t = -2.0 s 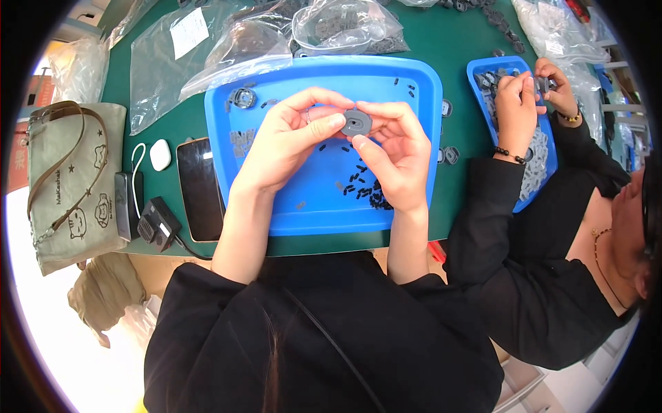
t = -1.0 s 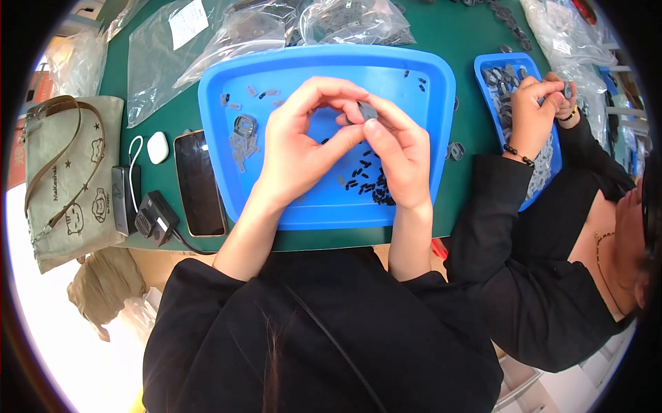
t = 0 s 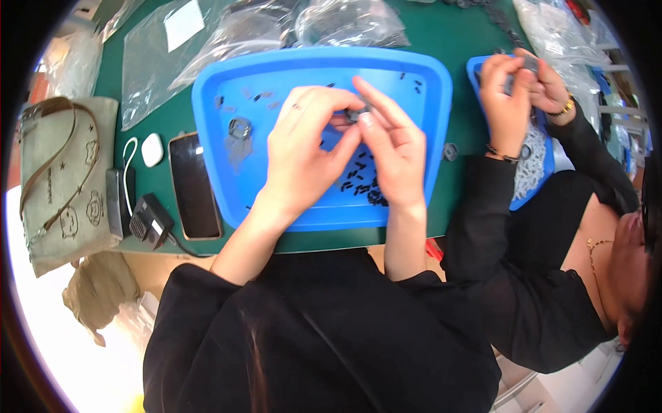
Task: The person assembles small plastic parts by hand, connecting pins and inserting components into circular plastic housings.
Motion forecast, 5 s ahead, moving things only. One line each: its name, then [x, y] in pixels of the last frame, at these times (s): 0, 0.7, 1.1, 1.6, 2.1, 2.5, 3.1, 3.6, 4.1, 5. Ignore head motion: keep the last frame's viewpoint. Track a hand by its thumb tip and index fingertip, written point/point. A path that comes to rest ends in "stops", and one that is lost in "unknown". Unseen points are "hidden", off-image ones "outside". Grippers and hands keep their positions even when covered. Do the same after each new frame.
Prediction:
dark gray round plastic housing: [358, 114] [356, 102] [355, 102] [348, 104] [347, 102] [353, 102] [348, 103] [342, 95] [342, 94] [348, 94]
left hand: [354, 124]/[356, 106] [343, 117]/[352, 103] [342, 117]/[352, 105] [339, 119]/[345, 108] [336, 118]/[339, 102] [343, 120]/[344, 104] [336, 120]/[337, 105] [332, 113]/[330, 99] [328, 111]/[330, 95] [337, 114]/[336, 99]
right hand: [360, 118]/[357, 79] [352, 117]/[352, 107] [347, 116]/[350, 107] [343, 114]/[345, 110] [343, 112]/[346, 107] [352, 110]/[353, 107] [344, 111]/[349, 109] [341, 107]/[346, 104] [339, 106]/[345, 102] [344, 109]/[350, 102]

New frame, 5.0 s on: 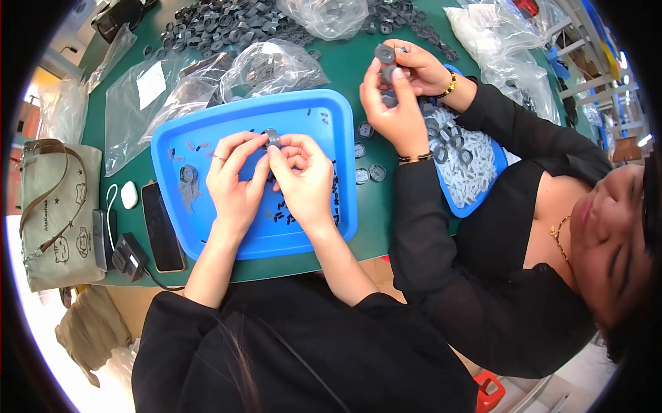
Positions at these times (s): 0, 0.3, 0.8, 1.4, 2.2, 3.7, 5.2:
dark gray round plastic housing: [271, 137] [271, 144] [270, 146] [271, 148] [268, 148] [263, 149] [259, 177]
small white plastic insert: hidden hidden hidden [271, 149] [268, 149] [263, 151] [297, 160]
left hand: [265, 155]/[259, 142] [268, 160]/[262, 144] [265, 160]/[264, 146] [269, 162]/[264, 132] [256, 152]/[262, 134] [253, 148]/[261, 140] [250, 171]/[266, 161]
right hand: [268, 150]/[275, 144] [269, 152]/[275, 148] [270, 152]/[276, 149] [276, 155]/[278, 149] [276, 152]/[270, 132] [262, 162]/[268, 147] [301, 158]/[307, 153]

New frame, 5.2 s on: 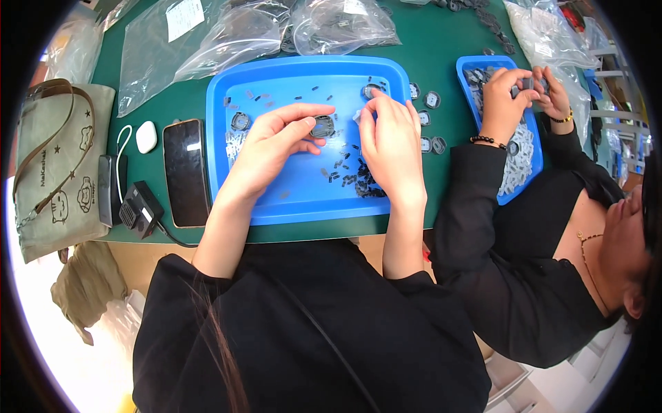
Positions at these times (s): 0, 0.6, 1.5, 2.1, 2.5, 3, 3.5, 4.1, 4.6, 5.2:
dark gray round plastic housing: [322, 127] [309, 136] hidden hidden hidden hidden hidden hidden hidden hidden
small white plastic insert: [360, 116] [336, 119] [325, 132] [328, 135] [329, 133] [321, 122] stops
left hand: [314, 119]/[330, 111] [309, 132]/[316, 120] [323, 142]/[332, 120] [318, 143]/[327, 126] [318, 141]/[327, 124] [314, 133]/[316, 111] [315, 134]/[319, 109] [316, 134]/[320, 109] [315, 134]/[317, 109] [318, 135]/[321, 112]
right hand: [366, 114]/[372, 110] [345, 119]/[337, 112] [332, 135]/[336, 120] [327, 136]/[338, 125] [330, 134]/[339, 123] [346, 123]/[345, 111] [344, 126]/[344, 117] [343, 130]/[346, 121] [334, 132]/[333, 111] [335, 134]/[337, 123]

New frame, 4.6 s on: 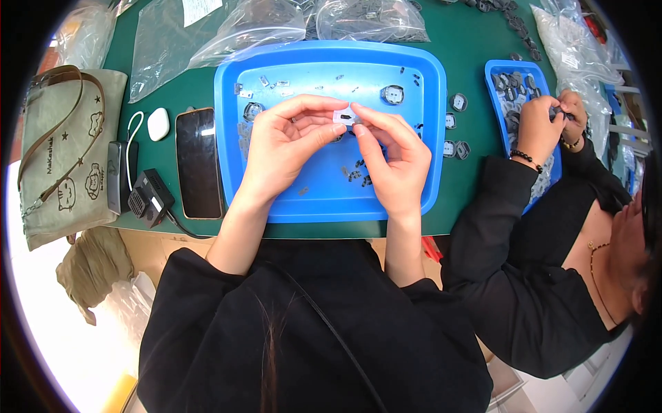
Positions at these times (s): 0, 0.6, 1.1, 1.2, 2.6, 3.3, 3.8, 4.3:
small white plastic insert: [344, 117] [348, 121] [351, 127] [349, 127] [370, 116] [362, 123] [368, 115] [367, 121]
left hand: [340, 131]/[342, 104] [342, 132]/[346, 108] [339, 130]/[349, 114] [337, 129]/[346, 113] [326, 140]/[340, 111] [338, 132]/[341, 97] stops
right hand: [358, 130]/[359, 107] [359, 132]/[363, 120] [360, 133]/[359, 122] [358, 132]/[356, 123] [372, 125]/[376, 111] [358, 133]/[363, 108] [363, 127]/[370, 103] [369, 129]/[373, 119]

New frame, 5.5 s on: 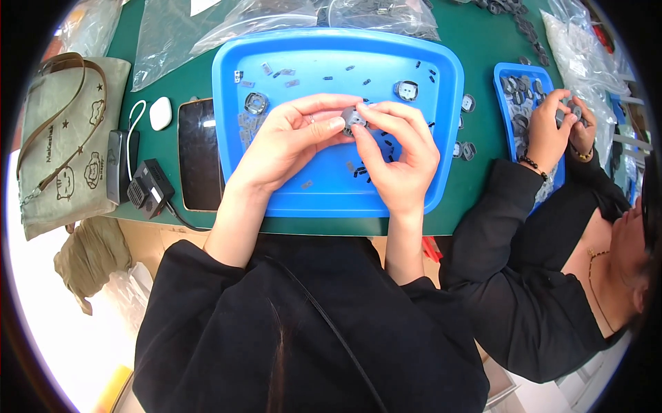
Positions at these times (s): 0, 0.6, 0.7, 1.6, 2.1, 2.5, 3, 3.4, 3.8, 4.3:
dark gray round plastic housing: [354, 119] [347, 113] [353, 116] [362, 128] [356, 127] [361, 118] [364, 126] [389, 139] [385, 149] [358, 122]
small white plastic insert: [355, 119] [348, 113] [353, 117] [358, 130] [355, 124] [353, 120] [371, 129] [387, 137] [383, 147] [357, 122]
dark gray round plastic housing: [407, 91] [407, 91] [407, 91] [407, 91] [407, 91] [407, 91] hidden hidden hidden [415, 181]
small white plastic insert: [407, 91] hidden hidden hidden hidden hidden hidden hidden hidden [414, 180]
left hand: [336, 118]/[358, 101] [334, 110]/[341, 93] [337, 117]/[344, 100] [347, 129]/[352, 109] [346, 129]/[343, 110] [344, 127]/[347, 103] [346, 127]/[352, 106] [361, 129]/[373, 113] [372, 150]/[378, 127] [352, 119]/[361, 106]
right hand: [357, 131]/[364, 107] [350, 127]/[361, 98] [357, 123]/[366, 101] [357, 129]/[365, 117] [348, 132]/[359, 129] [353, 127]/[367, 126] [351, 135]/[366, 129] [380, 140]/[384, 125] [375, 156]/[378, 137] [419, 181]/[427, 166]

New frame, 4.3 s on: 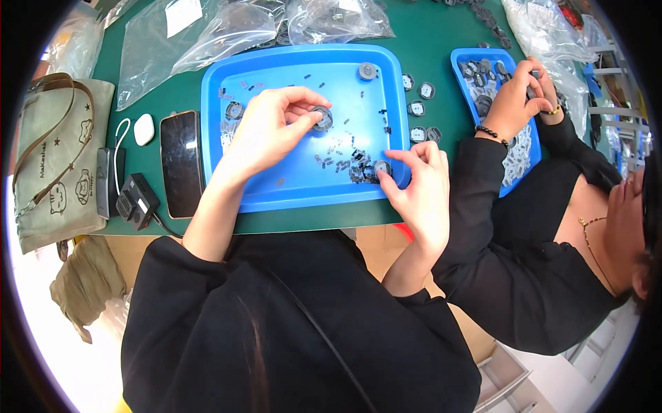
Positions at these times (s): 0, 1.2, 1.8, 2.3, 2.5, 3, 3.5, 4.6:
dark gray round plastic housing: [321, 119] [311, 128] stops
small white plastic insert: [322, 120] [312, 130] stops
dark gray round plastic housing: [382, 168] [332, 100] [338, 111] [333, 108] [331, 114] [329, 104] [324, 97] [318, 92]
small white plastic insert: [382, 168] hidden hidden hidden hidden hidden [327, 99] [327, 102]
left hand: [317, 117]/[324, 105] [324, 116]/[334, 93] [333, 130]/[337, 99] [329, 122]/[327, 105] [327, 115]/[331, 114] [321, 101]/[329, 104] [317, 96]/[328, 98] [317, 98]/[320, 96]
right hand: [389, 171]/[395, 156] [340, 115]/[343, 95] [344, 118]/[336, 87] [340, 123]/[340, 104] [339, 122]/[339, 112] [341, 110]/[346, 94] [325, 119]/[334, 86] [336, 117]/[337, 101]

